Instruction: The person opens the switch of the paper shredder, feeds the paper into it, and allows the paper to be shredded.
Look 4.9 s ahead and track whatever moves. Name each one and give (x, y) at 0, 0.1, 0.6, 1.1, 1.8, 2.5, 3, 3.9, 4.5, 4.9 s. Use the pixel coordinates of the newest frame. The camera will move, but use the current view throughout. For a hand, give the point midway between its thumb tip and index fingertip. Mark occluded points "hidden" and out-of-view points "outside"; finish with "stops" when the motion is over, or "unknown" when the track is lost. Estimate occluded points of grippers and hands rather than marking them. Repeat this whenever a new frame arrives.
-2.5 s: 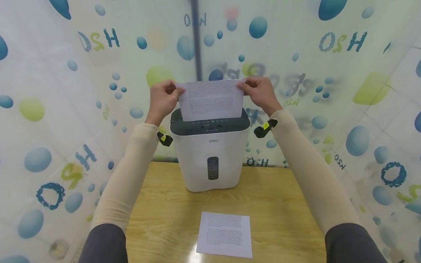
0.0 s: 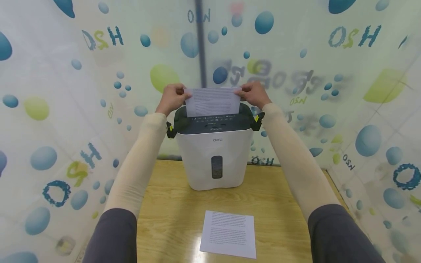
white printed paper sheet: (212, 102) (213, 103) (213, 105) (213, 109) (212, 113) hidden hidden hidden hidden hidden
left hand: (186, 94) (186, 95) (186, 101) (188, 106) (190, 99) (184, 113) (182, 134) (187, 176) (207, 202) (213, 214)
right hand: (232, 92) (232, 92) (232, 96) (231, 102) (229, 98) (247, 109) (259, 129) (263, 170) (251, 198) (241, 211)

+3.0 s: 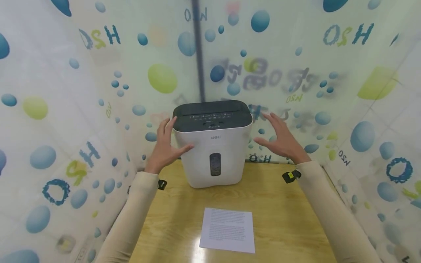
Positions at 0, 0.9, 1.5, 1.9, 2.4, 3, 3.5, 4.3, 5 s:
left hand: (180, 132) (186, 174) (206, 199) (211, 211) (216, 224) (216, 225) (216, 225) (216, 225) (214, 217)
right hand: (256, 126) (261, 167) (249, 194) (239, 207) (233, 223) (234, 224) (234, 224) (233, 217) (237, 215)

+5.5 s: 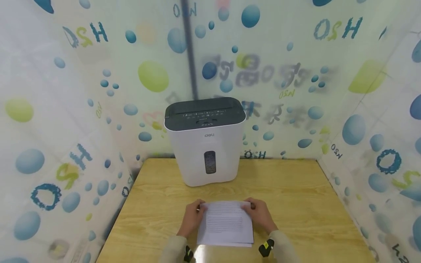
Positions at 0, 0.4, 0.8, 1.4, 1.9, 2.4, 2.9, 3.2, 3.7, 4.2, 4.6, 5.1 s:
white printed paper sheet: (226, 221) (226, 216) (225, 208) (223, 194) (222, 178) (217, 163) (214, 147) (214, 139) (214, 125) (211, 105) (209, 95) (206, 90)
left hand: (203, 206) (202, 203) (200, 195) (198, 180) (195, 168) (190, 151) (185, 137) (184, 127) (183, 110) (178, 92) (175, 82) (175, 77)
right hand: (239, 205) (239, 201) (239, 193) (239, 178) (239, 165) (235, 150) (233, 133) (234, 123) (235, 106) (232, 85) (230, 76) (226, 73)

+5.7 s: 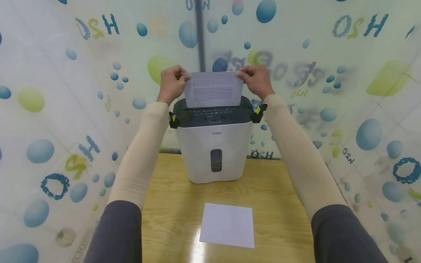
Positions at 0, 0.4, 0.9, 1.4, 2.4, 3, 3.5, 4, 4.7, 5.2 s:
white printed paper sheet: (214, 90) (213, 92) (213, 94) (212, 97) (213, 104) hidden hidden hidden hidden hidden
left hand: (185, 75) (185, 77) (186, 83) (186, 88) (190, 100) (197, 91) (188, 97) (179, 112) (180, 143) (190, 170)
right hand: (234, 73) (233, 75) (232, 80) (232, 86) (230, 97) (228, 95) (233, 97) (248, 111) (264, 143) (260, 168)

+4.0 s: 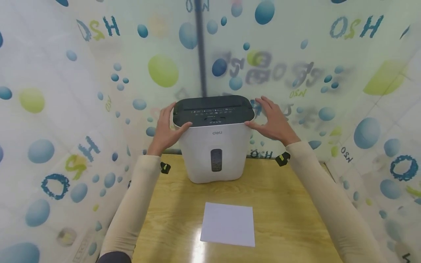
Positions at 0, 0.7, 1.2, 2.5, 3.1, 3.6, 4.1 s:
left hand: (179, 112) (180, 143) (190, 170) (216, 230) (218, 233) (218, 231) (217, 229)
right hand: (248, 111) (263, 142) (260, 167) (236, 227) (234, 232) (234, 233) (238, 227)

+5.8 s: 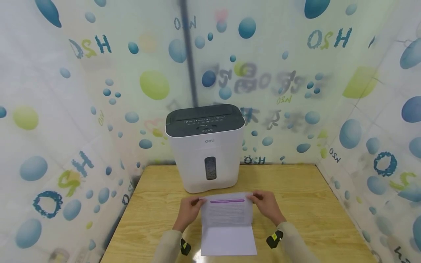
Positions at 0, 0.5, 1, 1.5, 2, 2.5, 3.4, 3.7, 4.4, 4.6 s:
printed paper sheet with purple stripe: (227, 210) (226, 202) (223, 188) (221, 172) (218, 157) (214, 143) (208, 110) (208, 103) (204, 99) (203, 100)
left hand: (203, 201) (200, 194) (198, 181) (194, 166) (190, 150) (185, 134) (175, 99) (176, 93) stops
right hand: (245, 198) (244, 190) (243, 178) (242, 161) (239, 144) (236, 128) (232, 93) (231, 88) (225, 87) (224, 87)

